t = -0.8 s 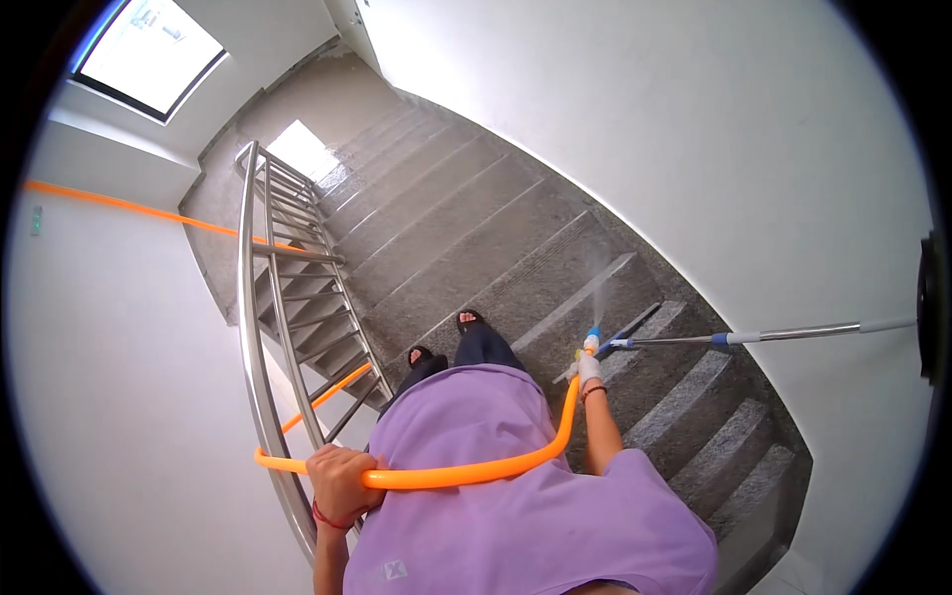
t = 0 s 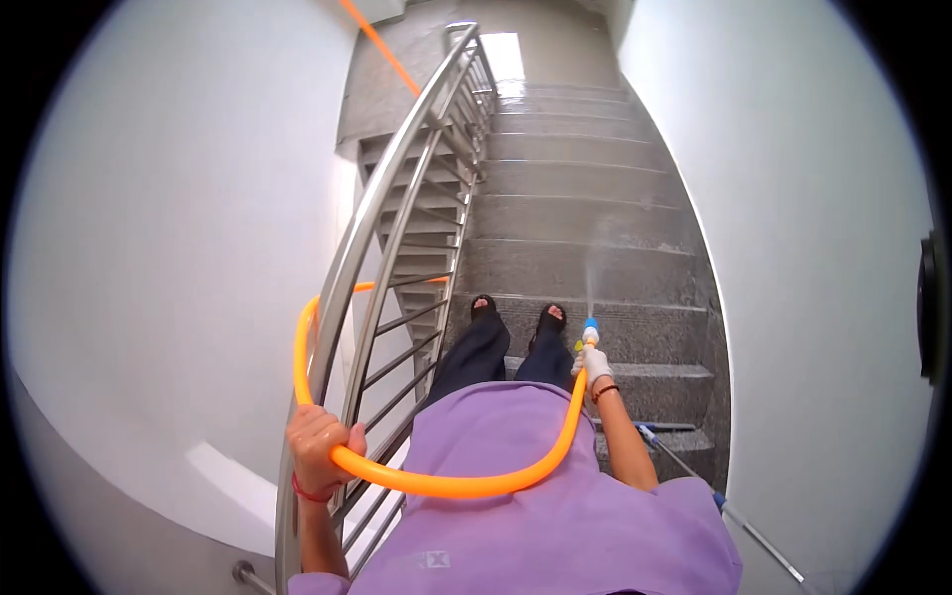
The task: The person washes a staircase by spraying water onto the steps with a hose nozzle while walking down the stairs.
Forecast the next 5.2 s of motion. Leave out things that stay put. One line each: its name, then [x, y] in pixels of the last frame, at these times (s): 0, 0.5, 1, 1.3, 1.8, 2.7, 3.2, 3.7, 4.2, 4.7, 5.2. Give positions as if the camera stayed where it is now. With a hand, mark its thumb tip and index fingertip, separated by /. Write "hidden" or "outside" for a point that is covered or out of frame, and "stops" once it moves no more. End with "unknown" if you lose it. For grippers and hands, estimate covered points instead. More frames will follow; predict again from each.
orange hose with spray nozzle: [498, 485] [415, 454] [398, 419] [402, 423] [400, 403] [404, 397] [404, 396] [408, 395] [418, 384] [422, 401] [420, 401]
left hand: [356, 426]/[337, 446] [306, 364]/[294, 371] [323, 353]/[308, 359] [326, 356]/[312, 362] [330, 350]/[316, 356] [326, 347]/[312, 356] [328, 346]/[314, 356] [330, 349]/[317, 357] stops
right hand: [586, 344]/[584, 351] [467, 335]/[468, 340] [448, 303]/[447, 306] [449, 315]/[447, 318] [447, 293]/[443, 298] [472, 288]/[469, 294] [433, 287]/[428, 291] [473, 279]/[467, 281] [535, 280]/[528, 283] [446, 286]/[443, 289] [466, 284]/[462, 288]

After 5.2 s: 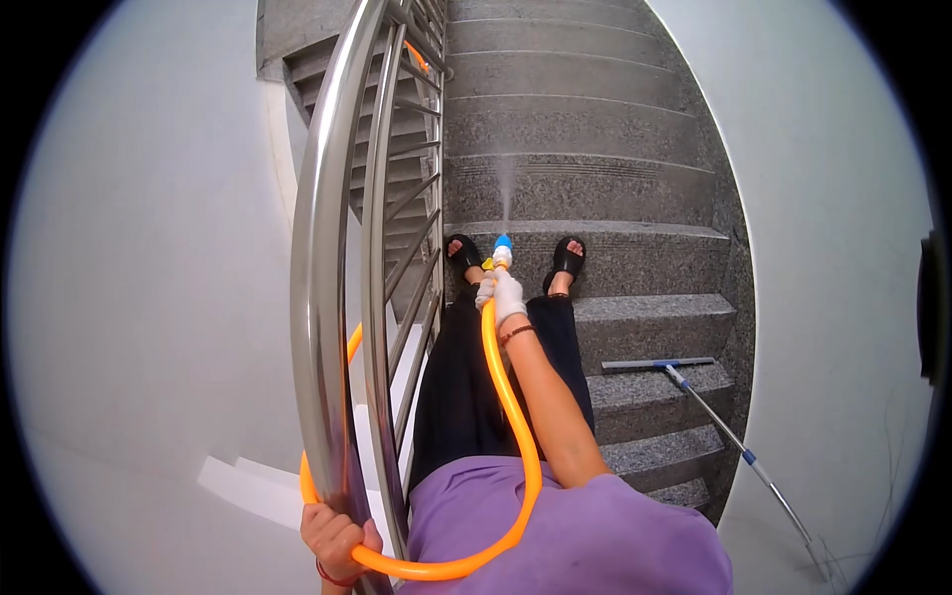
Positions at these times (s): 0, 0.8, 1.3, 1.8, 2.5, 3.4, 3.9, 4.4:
orange hose with spray nozzle: [516, 533] [515, 505] [548, 498] [537, 544] [539, 532] [540, 527] [527, 530] [569, 483]
left hand: [367, 523]/[354, 542] [375, 513]/[363, 534] [393, 494]/[377, 520] [386, 502]/[369, 522] [384, 502]/[365, 524] [383, 503]/[365, 523] [385, 502]/[366, 524] [412, 522]/[398, 555]
right hand: [495, 265]/[491, 274] [597, 259]/[593, 265] [651, 254]/[644, 265] [499, 295]/[495, 306] [460, 279]/[460, 291] [472, 270]/[471, 279] [518, 251]/[513, 262] [640, 263]/[642, 270]

